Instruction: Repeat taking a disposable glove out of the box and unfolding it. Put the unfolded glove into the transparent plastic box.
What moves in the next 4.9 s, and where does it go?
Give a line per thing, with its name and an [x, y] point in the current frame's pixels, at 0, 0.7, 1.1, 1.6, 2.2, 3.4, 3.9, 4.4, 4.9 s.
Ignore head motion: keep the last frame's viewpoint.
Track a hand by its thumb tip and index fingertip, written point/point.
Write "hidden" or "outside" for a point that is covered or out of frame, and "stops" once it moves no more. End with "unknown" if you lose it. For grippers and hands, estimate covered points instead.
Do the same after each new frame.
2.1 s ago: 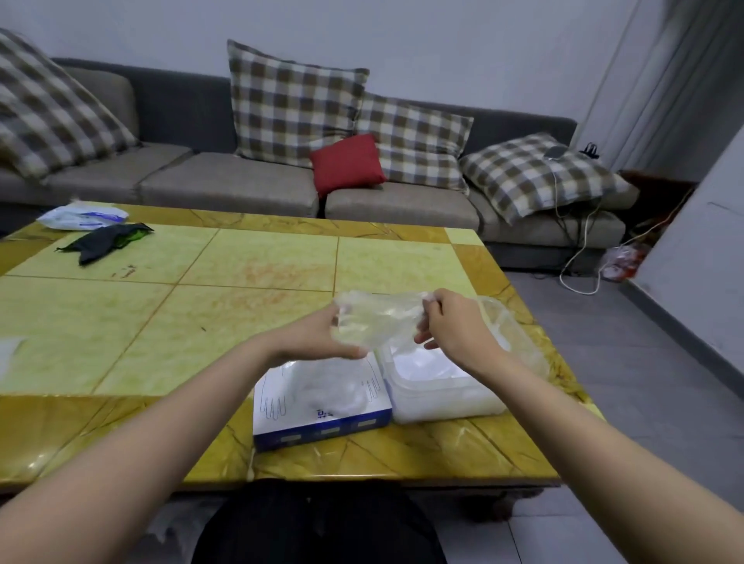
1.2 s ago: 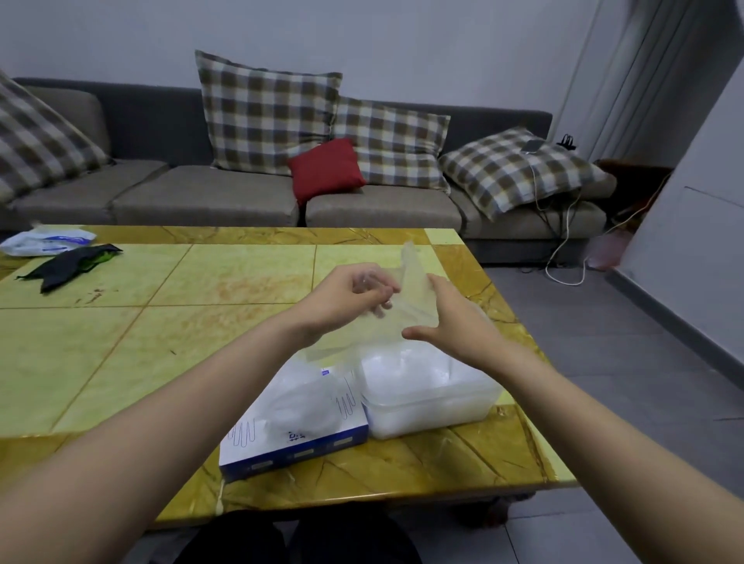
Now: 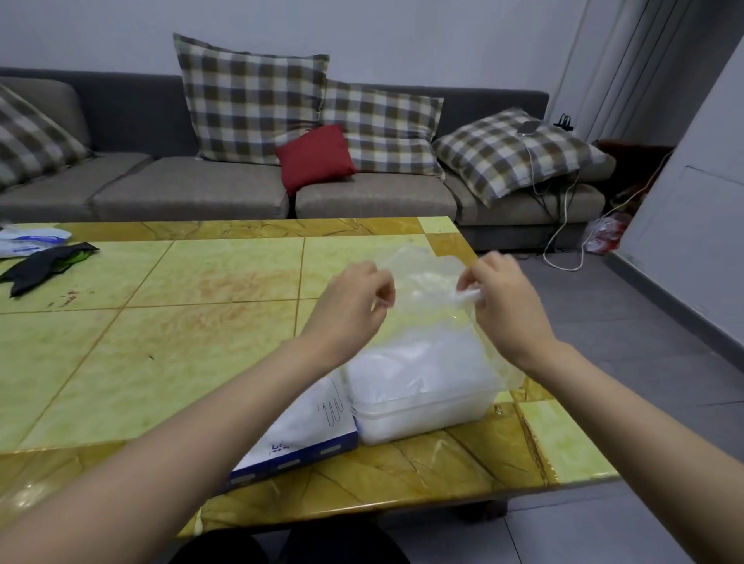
blue and white glove box: [291, 433] [291, 433] [291, 433] [291, 433] [291, 433] [274, 439] [275, 430] [246, 427] [246, 427]
clear disposable glove: [424, 291] [417, 336] [414, 364] [415, 374] [430, 357] hidden hidden hidden hidden
clear disposable glove: hidden hidden hidden hidden [289, 412] [283, 395] [312, 335] [329, 340] [347, 339]
left hand: [380, 298]/[390, 302] [400, 352]/[388, 357] [381, 392]/[395, 344] [372, 405]/[398, 361] [296, 345]/[298, 334] [290, 405]/[284, 383] [284, 400]/[282, 386] [336, 295]/[310, 256] [370, 306]/[364, 310]
right hand: [498, 297]/[469, 287] [436, 345]/[428, 335] [436, 382]/[410, 344] [445, 385]/[421, 358] [336, 345]/[313, 331] [311, 363]/[307, 362] [384, 294]/[375, 297] [402, 331]/[379, 330] [395, 306]/[397, 285]

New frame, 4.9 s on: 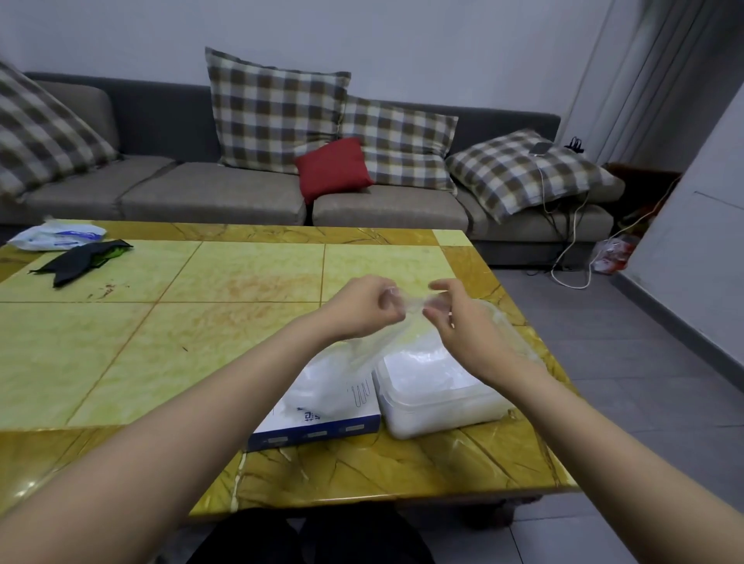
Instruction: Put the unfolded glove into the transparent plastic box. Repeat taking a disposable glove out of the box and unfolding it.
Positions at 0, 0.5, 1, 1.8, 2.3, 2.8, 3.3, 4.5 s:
clear disposable glove: [384, 335] [397, 296] [443, 275] [414, 379] [422, 310] [424, 329] [405, 360] [403, 379]
left hand: [402, 307]/[395, 311] [403, 268]/[406, 269] [420, 253]/[418, 253] [388, 376]/[394, 381] [386, 271]/[397, 276] [371, 337]/[384, 345] [368, 365]/[372, 369] [371, 329]/[381, 318]
right hand: [425, 308]/[426, 289] [400, 325]/[403, 330] [485, 283]/[498, 244] [417, 378]/[405, 371] [455, 273]/[446, 271] [445, 339]/[434, 339] [395, 381]/[403, 385] [394, 335]/[374, 329]

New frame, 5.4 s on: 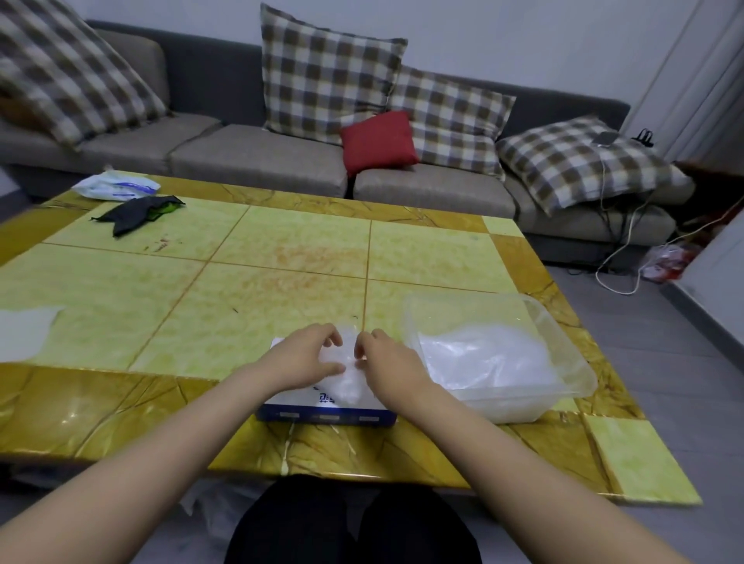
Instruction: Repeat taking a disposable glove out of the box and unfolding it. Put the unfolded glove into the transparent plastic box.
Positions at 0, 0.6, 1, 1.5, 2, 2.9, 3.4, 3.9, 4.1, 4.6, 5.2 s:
blue and white glove box: [328, 387] [328, 387] [328, 387] [342, 401] stops
clear disposable glove: [345, 363] [343, 367] [344, 361] [359, 367] [394, 340] [453, 319] [469, 352] [515, 281] [512, 308] [486, 346] [473, 362]
left hand: [344, 362]/[341, 343] [336, 361]/[335, 361] [337, 342]/[330, 351] [347, 396]/[342, 367] [381, 345]/[376, 321] [411, 315]/[411, 314] [470, 295]/[463, 300] [476, 217]/[477, 219] [451, 271]/[464, 272] [434, 344]/[444, 361] [443, 386]/[455, 345]
right hand: [360, 356]/[356, 346] [356, 347]/[354, 343] [352, 364]/[355, 361] [385, 341]/[378, 342] [434, 303]/[428, 305] [502, 288]/[489, 300] [469, 306]/[475, 300] [542, 251]/[544, 248] [557, 283]/[541, 278] [506, 370]/[498, 372] [494, 382]/[468, 334]

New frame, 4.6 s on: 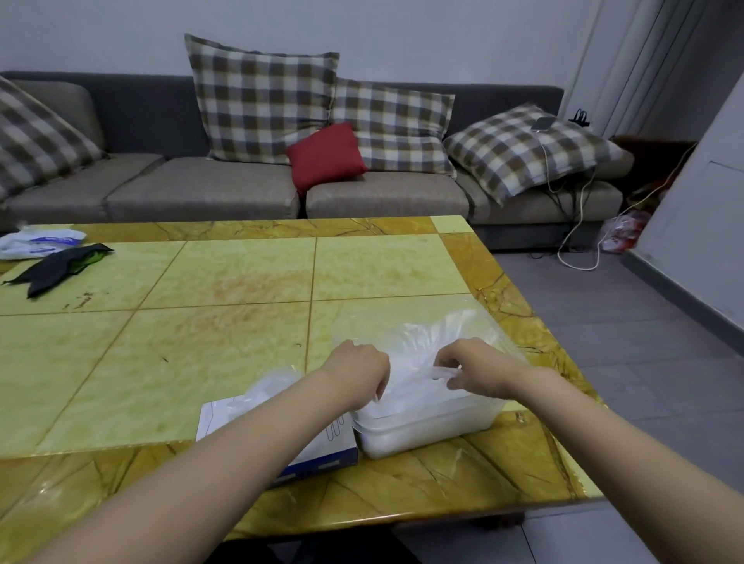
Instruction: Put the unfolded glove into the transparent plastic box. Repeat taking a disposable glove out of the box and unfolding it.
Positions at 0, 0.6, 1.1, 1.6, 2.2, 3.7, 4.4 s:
clear disposable glove: [416, 361] [414, 377] [417, 379] [434, 365] hidden hidden hidden
clear disposable glove: hidden hidden hidden hidden [287, 401] [339, 329] [404, 349]
left hand: [366, 366]/[382, 381] [389, 407]/[399, 359] [379, 390]/[388, 364] [314, 351]/[309, 342] [267, 393]/[269, 393] [320, 365]/[313, 344] [382, 323]/[385, 316]
right hand: [447, 380]/[439, 384] [442, 393]/[411, 346] [447, 391]/[423, 356] [319, 364]/[308, 346] [304, 394]/[306, 387] [406, 288]/[398, 297] [453, 281]/[449, 294]

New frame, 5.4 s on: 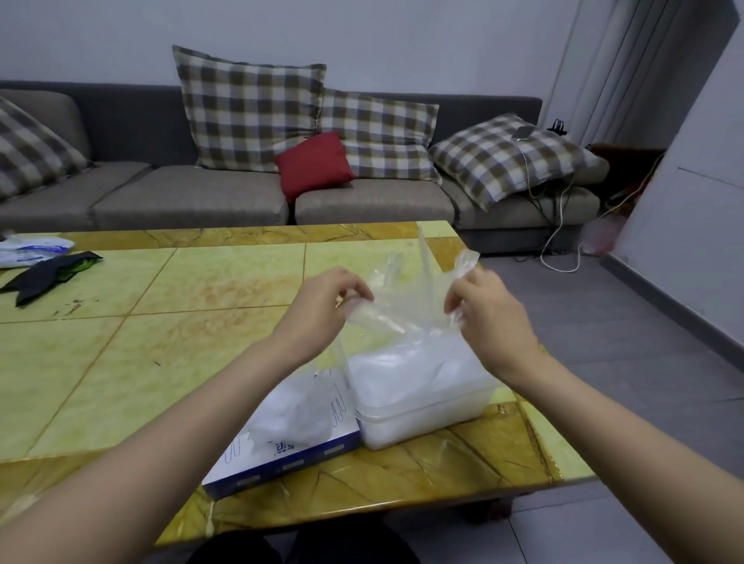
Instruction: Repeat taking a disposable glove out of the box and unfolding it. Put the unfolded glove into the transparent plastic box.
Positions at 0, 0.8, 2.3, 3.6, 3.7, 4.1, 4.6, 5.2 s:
clear disposable glove: [409, 302] [421, 363] [421, 363] hidden hidden hidden hidden hidden
clear disposable glove: hidden hidden [293, 398] [311, 393] [305, 386] [302, 392] [287, 391] [303, 394]
left hand: [358, 292]/[372, 297] [404, 356]/[401, 341] [289, 400]/[288, 378] [307, 374]/[305, 380] [300, 372]/[297, 381] [285, 368]/[285, 379] [291, 384]/[289, 372] [303, 424]/[281, 422]
right hand: [469, 308]/[454, 308] [438, 331]/[411, 319] [304, 422]/[300, 383] [320, 371]/[316, 349] [300, 385]/[306, 354] [297, 403]/[314, 393] [292, 378]/[299, 383] [330, 352]/[333, 357]

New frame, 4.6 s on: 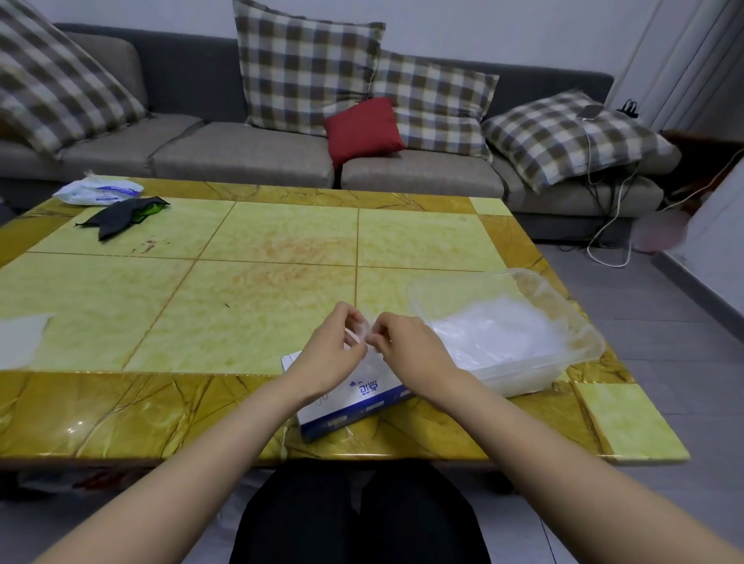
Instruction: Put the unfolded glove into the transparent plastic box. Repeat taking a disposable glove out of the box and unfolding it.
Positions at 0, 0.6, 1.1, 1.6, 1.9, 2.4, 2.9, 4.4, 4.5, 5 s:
blue and white glove box: [348, 390] [358, 394] [351, 407] [351, 403] [359, 399] [363, 395] [346, 400] [346, 380] stops
clear disposable glove: [363, 340] [379, 344] [367, 338] [365, 343] [373, 346] [383, 343] [364, 350] [418, 309] [431, 314] [473, 297]
left hand: [366, 334]/[365, 322] [370, 373]/[353, 368] [365, 351]/[365, 366] [375, 365]/[371, 364] [373, 367]/[356, 370] [358, 376]/[343, 379] [358, 381]/[345, 380] [376, 269]/[388, 253] [427, 287]/[442, 252] [455, 241]/[472, 247]
right hand: [368, 329]/[373, 335] [407, 308]/[409, 314] [358, 350]/[365, 310] [376, 347]/[373, 350] [395, 327]/[386, 333] [422, 292]/[418, 300] [375, 345]/[365, 339] [464, 309]/[478, 319] [464, 309]/[480, 317] [508, 300]/[509, 309]

